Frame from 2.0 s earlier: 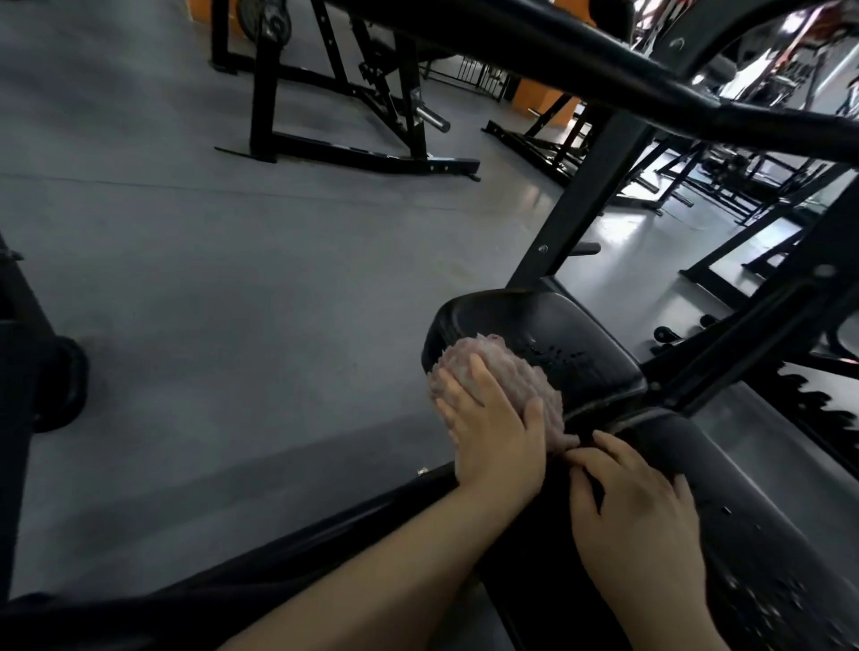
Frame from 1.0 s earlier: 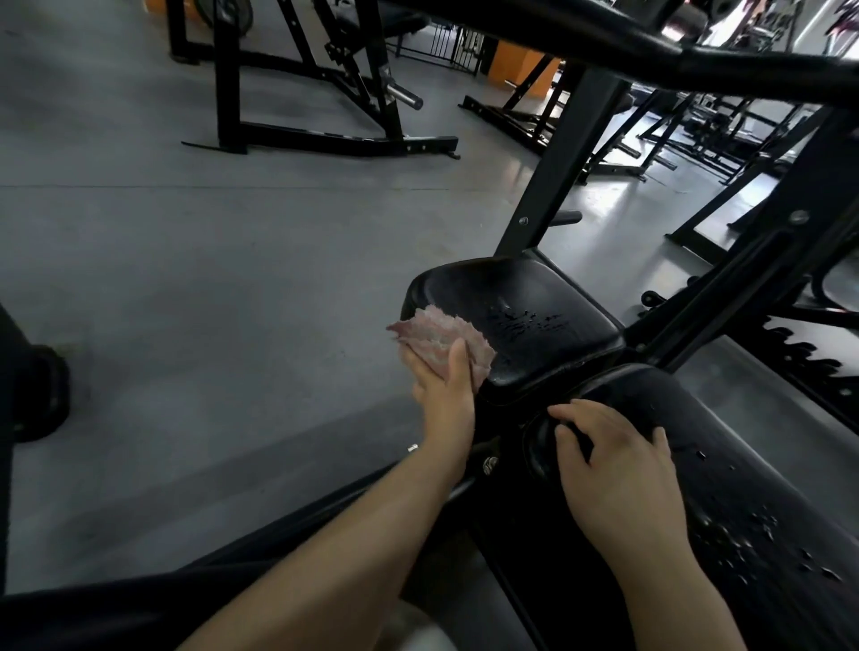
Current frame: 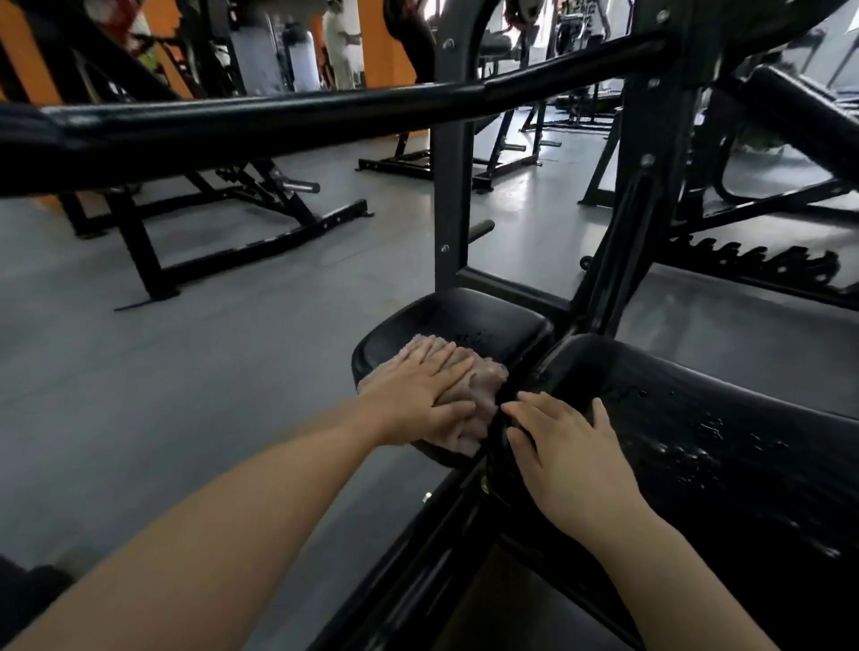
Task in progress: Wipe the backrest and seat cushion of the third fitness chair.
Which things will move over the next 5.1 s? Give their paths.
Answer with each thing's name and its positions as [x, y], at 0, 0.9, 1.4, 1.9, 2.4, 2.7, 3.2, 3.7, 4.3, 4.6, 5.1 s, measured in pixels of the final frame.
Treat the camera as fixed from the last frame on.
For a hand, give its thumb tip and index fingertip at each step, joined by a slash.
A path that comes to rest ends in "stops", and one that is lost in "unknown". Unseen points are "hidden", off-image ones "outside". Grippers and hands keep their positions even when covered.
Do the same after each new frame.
pink striped cleaning cloth: [446, 389] [405, 344] [420, 369] [431, 350] [463, 302] [484, 299] [442, 358] [513, 311] [490, 335] [505, 305] [450, 330]
left hand: [469, 400]/[473, 347] [414, 335]/[412, 310] [458, 353]/[454, 322] [354, 350]/[358, 332] [391, 398]/[372, 312] [395, 398]/[375, 310] [386, 404]/[373, 329] [390, 402]/[394, 382] [385, 417]/[393, 386] stops
right hand: [508, 415]/[495, 388] [431, 368]/[413, 330] [460, 338]/[450, 315] [360, 357]/[370, 330] [404, 306]/[404, 298] [432, 291]/[437, 280] [392, 374]/[384, 347] [481, 311]/[478, 297] [446, 340]/[446, 326] [475, 304]/[478, 288] [401, 351]/[389, 324]

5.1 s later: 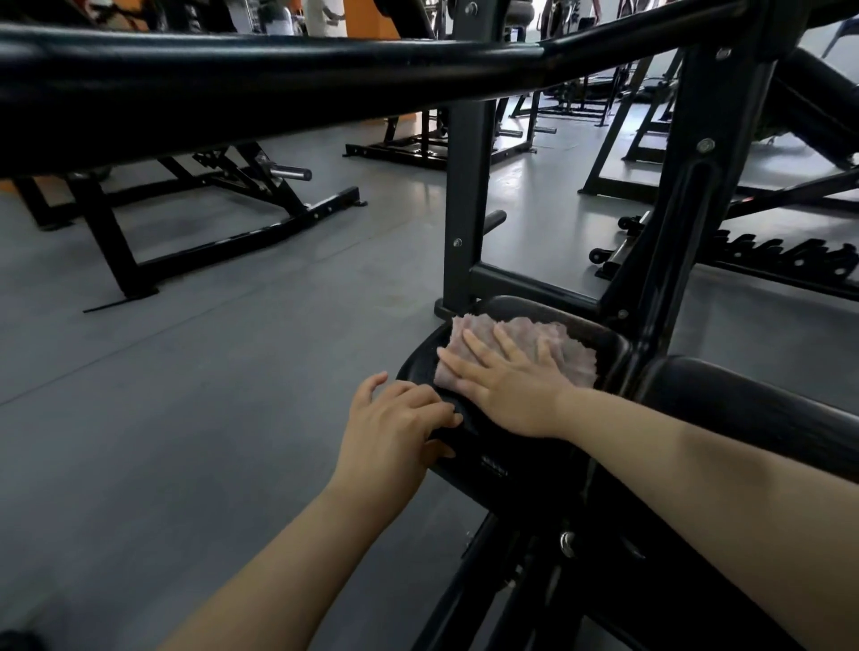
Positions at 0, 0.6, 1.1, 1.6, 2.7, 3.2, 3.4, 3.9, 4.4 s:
pink striped cleaning cloth: [517, 354] [501, 321] [482, 400] [541, 460] [649, 593] [693, 634] outside outside outside
left hand: [443, 468]/[454, 430] [452, 448]/[455, 421] [371, 419]/[366, 399] [517, 500]/[471, 469] [678, 571]/[639, 539] [678, 600]/[594, 540] [771, 641]/[666, 613] [614, 578]/[565, 531] [683, 621]/[606, 589]
right hand: [457, 383]/[435, 346] [431, 330]/[437, 306] [411, 456]/[386, 397] [577, 491]/[531, 424] outside outside/[820, 634] outside/[804, 626] outside/[813, 627] outside/[813, 623]

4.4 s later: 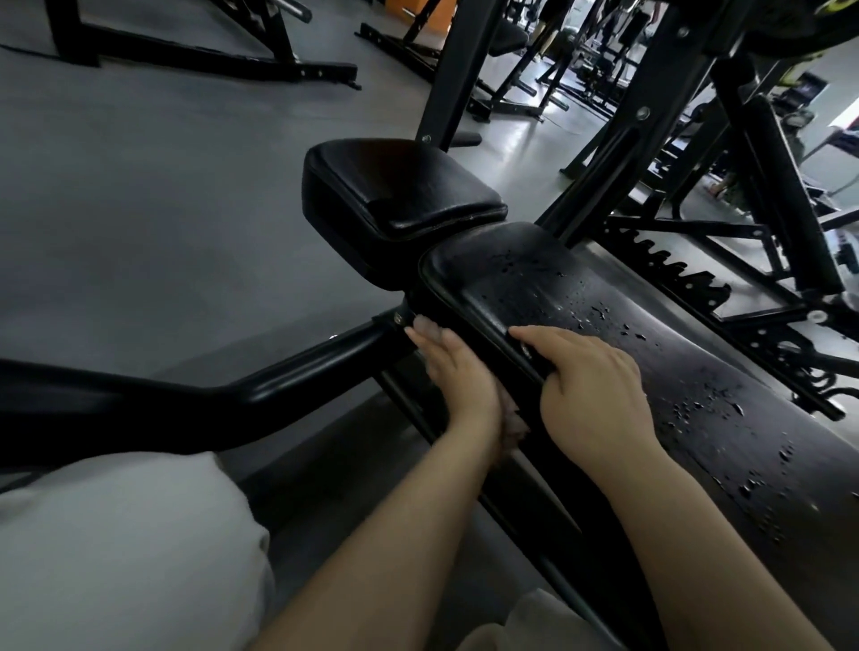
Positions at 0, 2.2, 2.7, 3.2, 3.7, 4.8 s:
pink striped cleaning cloth: [476, 385] outside outside outside outside outside
left hand: [440, 321]/[407, 320] outside/[629, 561] outside/[781, 642] outside outside outside
right hand: [562, 378]/[508, 323] outside outside outside outside outside

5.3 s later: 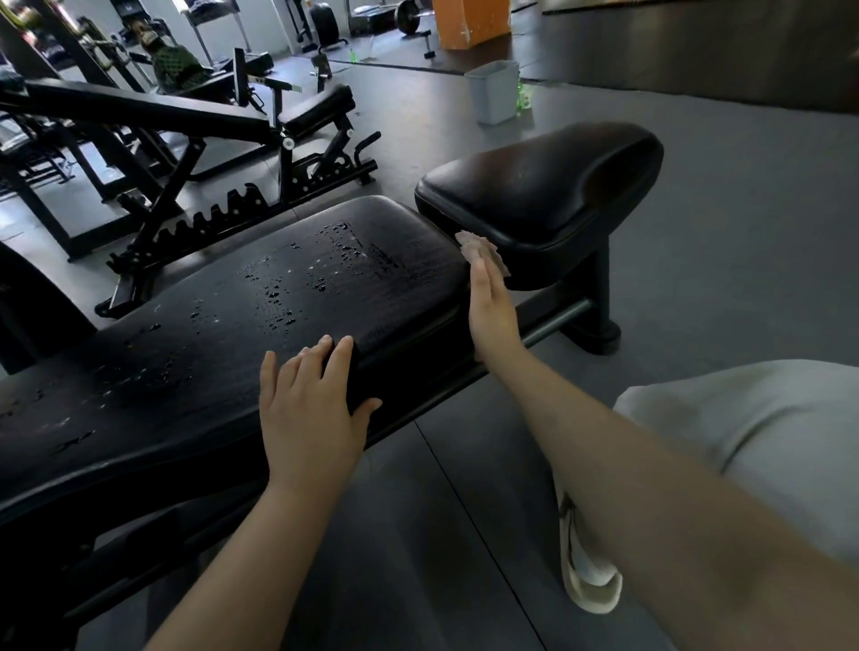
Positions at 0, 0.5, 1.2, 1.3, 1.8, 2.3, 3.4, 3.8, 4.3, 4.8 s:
pink striped cleaning cloth: [483, 262] [476, 295] [409, 284] [372, 319] [376, 231] [359, 229] [398, 301] [385, 260] [331, 158] [368, 149]
left hand: [368, 409]/[338, 346] [370, 418]/[341, 351] [321, 378]/[287, 324] [324, 378]/[293, 323] [350, 367]/[312, 290] [341, 365]/[308, 290] [391, 283]/[358, 229] [374, 246]/[341, 243] [261, 90]/[217, 68] [209, 35]/[177, 33]
right hand: [473, 257]/[455, 245] [423, 311]/[459, 271] [381, 310]/[365, 288] [351, 364]/[328, 327] [366, 250]/[351, 232] [342, 253]/[330, 228] [422, 235]/[415, 238] [416, 177]/[396, 184] [368, 43]/[358, 14] outside

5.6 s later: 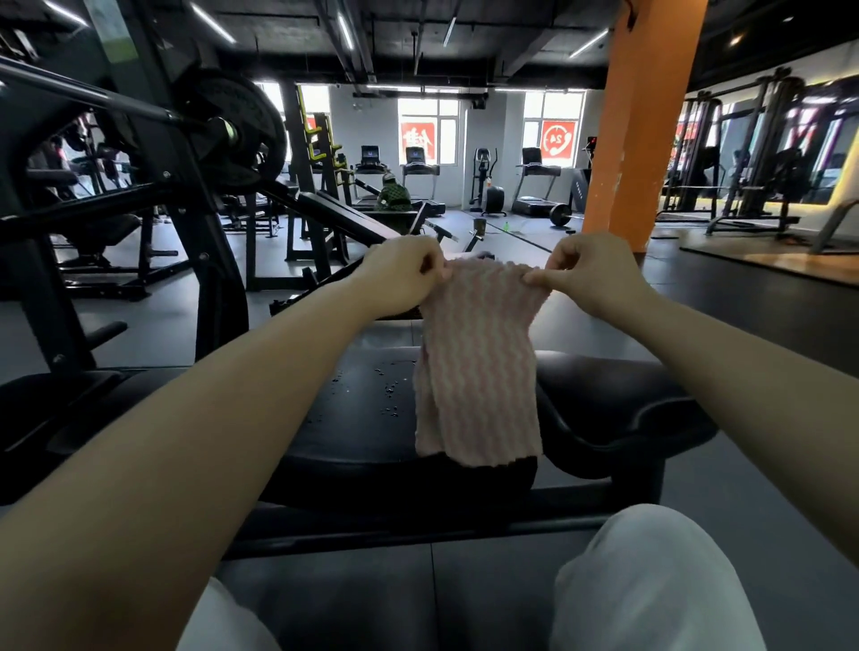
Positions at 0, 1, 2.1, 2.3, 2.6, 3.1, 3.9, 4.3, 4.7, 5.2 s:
pink striped cleaning cloth: [481, 362] [517, 367] [513, 403] [504, 385] [489, 391] [480, 426] [479, 414] [458, 403] [409, 432] [410, 428]
left hand: [446, 272]/[441, 284] [454, 323]/[460, 306] [480, 334]/[482, 333] [465, 340]/[459, 334] [448, 320]/[441, 321] [441, 408]/[441, 407] [382, 423]/[379, 426] [375, 419]/[378, 421] [335, 418]/[343, 416] [347, 420]/[352, 413]
right hand: [523, 276]/[550, 282] [522, 271]/[517, 279] [501, 303]/[496, 298] [505, 300]/[497, 294] [508, 291]/[502, 289] [498, 405]/[496, 409] [467, 406]/[461, 392] [442, 411]/[440, 386] [386, 441]/[372, 418] [403, 436]/[393, 411]

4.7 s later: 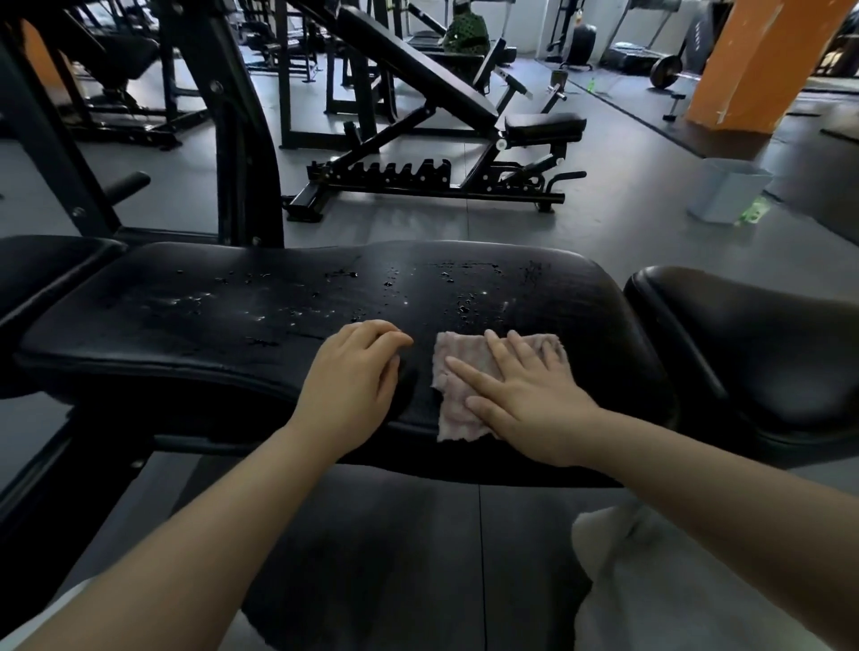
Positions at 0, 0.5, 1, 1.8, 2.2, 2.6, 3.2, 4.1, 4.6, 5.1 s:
pink striped cleaning cloth: [497, 384] [504, 384] [511, 256] [548, 330] [605, 340] [518, 270] [442, 268] [479, 343] [460, 319] [445, 373]
left hand: [392, 354]/[403, 345] [409, 357]/[415, 343] [405, 358]/[418, 348] [401, 358]/[415, 352] [402, 360]/[415, 354] [405, 363]/[418, 356] [408, 366]/[418, 365] [399, 363]/[406, 337] [396, 355]/[405, 327] [295, 405]/[300, 383]
right hand: [464, 394]/[443, 354] [497, 401]/[474, 349] [492, 260]/[492, 240] [523, 341]/[522, 304] [555, 344]/[577, 314] [470, 273]/[481, 252] [409, 276]/[401, 254] [461, 365]/[442, 327] [417, 335]/[408, 299] [396, 405]/[380, 361]

